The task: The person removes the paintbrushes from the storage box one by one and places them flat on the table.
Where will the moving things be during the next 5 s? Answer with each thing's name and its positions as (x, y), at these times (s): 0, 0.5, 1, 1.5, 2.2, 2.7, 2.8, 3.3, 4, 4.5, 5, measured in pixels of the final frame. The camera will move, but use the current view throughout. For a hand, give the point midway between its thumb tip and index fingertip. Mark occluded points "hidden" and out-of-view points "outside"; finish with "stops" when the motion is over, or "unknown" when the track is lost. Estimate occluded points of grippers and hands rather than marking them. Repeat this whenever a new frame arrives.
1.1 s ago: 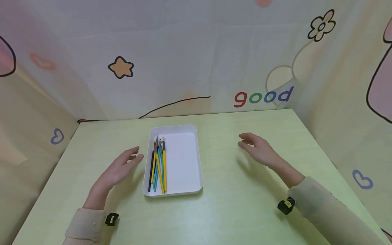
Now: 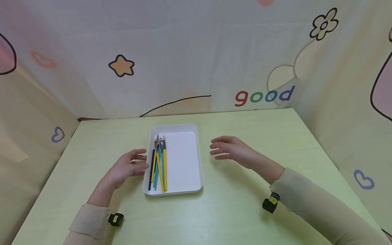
thick yellow paintbrush: (165, 163) (165, 163) (165, 163) (165, 163) (165, 163) (162, 162) (161, 162) (157, 160) stops
right hand: (214, 143) (203, 145) (191, 148) (180, 153) (172, 154) (168, 153) (168, 153) (163, 153) stops

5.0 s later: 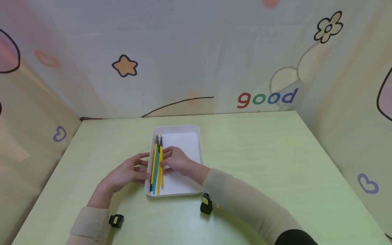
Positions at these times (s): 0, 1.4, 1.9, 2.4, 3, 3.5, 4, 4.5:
thick yellow paintbrush: (161, 159) (172, 158) (179, 155) (189, 153) (205, 151) (210, 155) (212, 159) (212, 159)
right hand: (165, 156) (175, 152) (181, 150) (190, 148) (206, 145) (210, 150) (212, 153) (212, 155)

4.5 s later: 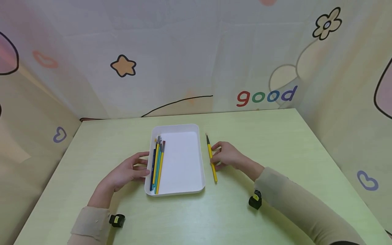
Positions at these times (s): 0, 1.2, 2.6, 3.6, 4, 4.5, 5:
right hand: (211, 153) (212, 153) (192, 145) (176, 153) (171, 154) (167, 154) (164, 154)

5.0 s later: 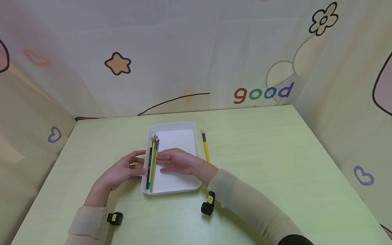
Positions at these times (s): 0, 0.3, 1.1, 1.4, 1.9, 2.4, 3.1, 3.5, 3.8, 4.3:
right hand: (161, 153) (162, 152) (159, 156) (157, 157) (155, 157) (153, 159) (153, 162) (154, 161) (156, 160) (158, 158)

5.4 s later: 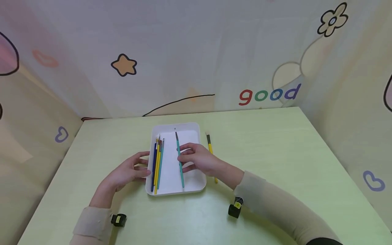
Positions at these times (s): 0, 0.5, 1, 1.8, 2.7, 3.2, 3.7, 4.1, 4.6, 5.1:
teal paintbrush: (179, 157) (198, 152) (212, 150) (222, 154) stops
right hand: (181, 151) (199, 145) (212, 145) (221, 149) (221, 152) (222, 151) (220, 149) (215, 144) (201, 142) (189, 147)

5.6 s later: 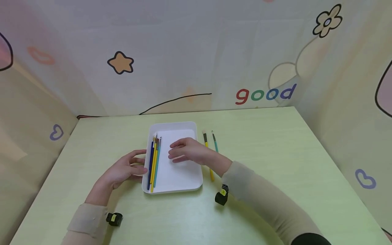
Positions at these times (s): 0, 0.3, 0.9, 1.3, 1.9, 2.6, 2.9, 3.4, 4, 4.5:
thin yellow paintbrush: (155, 165) (155, 165) (155, 165) (155, 165) (152, 164) (153, 163) (155, 163) (161, 163) (169, 160) (177, 157)
right hand: (174, 149) (170, 154) (163, 157) (161, 158) (158, 161) (157, 160) (159, 159) (165, 157) (173, 153) (180, 151)

